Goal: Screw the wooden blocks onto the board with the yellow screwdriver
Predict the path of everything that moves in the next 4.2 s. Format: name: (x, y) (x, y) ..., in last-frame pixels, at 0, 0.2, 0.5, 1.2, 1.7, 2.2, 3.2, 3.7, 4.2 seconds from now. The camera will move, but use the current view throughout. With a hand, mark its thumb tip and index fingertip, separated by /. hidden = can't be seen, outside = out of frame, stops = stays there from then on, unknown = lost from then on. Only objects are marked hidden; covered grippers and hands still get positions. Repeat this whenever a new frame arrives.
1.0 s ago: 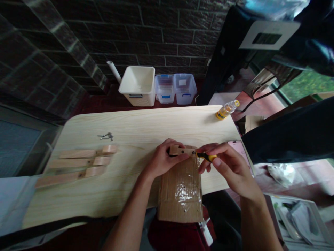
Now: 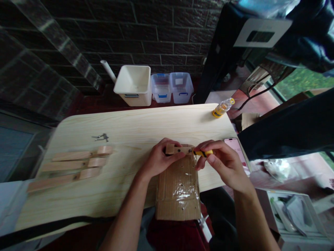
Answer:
right hand: (206, 159)/(204, 152) (207, 159)/(202, 153) (205, 160)/(203, 152) (209, 160)/(206, 153) (206, 161)/(202, 155) (206, 162)/(203, 156) (205, 162)/(199, 158) (206, 161)/(202, 155) (207, 160)/(206, 154)

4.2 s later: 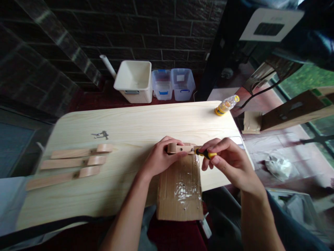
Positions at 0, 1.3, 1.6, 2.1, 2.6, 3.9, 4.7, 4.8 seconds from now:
right hand: (212, 161)/(211, 154) (207, 166)/(203, 158) (213, 162)/(209, 159) (211, 163)/(209, 159) (210, 164)/(208, 160) (210, 162)/(207, 158) (214, 159)/(210, 155) (213, 159)/(208, 155)

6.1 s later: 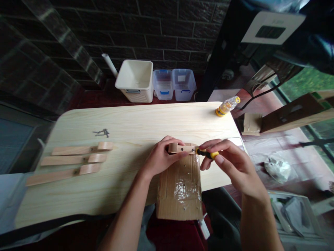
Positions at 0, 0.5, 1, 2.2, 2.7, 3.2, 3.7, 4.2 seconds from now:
yellow and black screwdriver: (206, 153) (205, 153) (205, 152) (206, 154) (206, 155) (204, 155) (205, 153) (211, 168)
right hand: (215, 158)/(209, 154) (214, 159)/(209, 155) (213, 157)/(210, 152) (213, 161)/(210, 154) (210, 164)/(209, 157) (209, 164)/(209, 156) (214, 160)/(208, 153) (214, 181)/(207, 167)

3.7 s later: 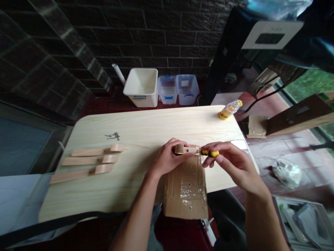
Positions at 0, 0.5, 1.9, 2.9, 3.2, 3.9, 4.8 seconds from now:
yellow and black screwdriver: (209, 153) (215, 166) (216, 186) (212, 184) (212, 184) (213, 182) (217, 185)
curved wooden block: (186, 149) (186, 151) (187, 174) stops
left hand: (193, 154)/(190, 149) (194, 159)/(189, 150) (193, 183)/(189, 170) stops
right hand: (217, 159)/(211, 153) (217, 177)/(211, 165) (219, 187)/(219, 181) (212, 188)/(213, 175) (213, 186)/(212, 175) (213, 185)/(217, 176) (219, 188)/(215, 179)

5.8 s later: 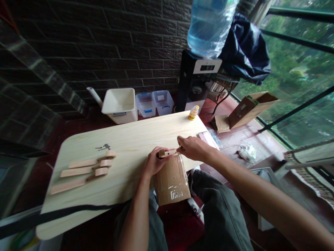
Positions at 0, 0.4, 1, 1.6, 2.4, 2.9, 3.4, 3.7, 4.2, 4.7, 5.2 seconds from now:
yellow and black screwdriver: (179, 150) (179, 150) (179, 149) (177, 140) (175, 134) (175, 132) (177, 133) (179, 131) stops
curved wooden block: (167, 153) (167, 153) (167, 153) (166, 143) (165, 141) (165, 140) (166, 140) stops
left hand: (171, 156)/(169, 151) (172, 156)/(169, 152) (171, 156)/(169, 152) (169, 145)/(167, 143) (169, 141)/(167, 139) (170, 141)/(168, 139) (171, 141)/(169, 140) stops
right hand: (179, 150)/(180, 145) (179, 150)/(181, 147) (178, 150)/(182, 148) (179, 134)/(177, 137) (179, 131)/(173, 135) (178, 132)/(174, 131) (182, 133)/(177, 134) (183, 132)/(179, 131) (183, 133)/(178, 131) (183, 133)/(180, 131) (182, 131)/(176, 130)

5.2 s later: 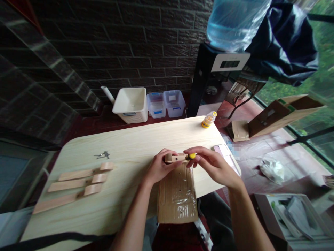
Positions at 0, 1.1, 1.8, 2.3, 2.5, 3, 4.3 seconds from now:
right hand: (195, 157)/(186, 152) (198, 158)/(191, 153) (196, 158)/(193, 152) (194, 162)/(187, 157) (196, 159)/(191, 153) stops

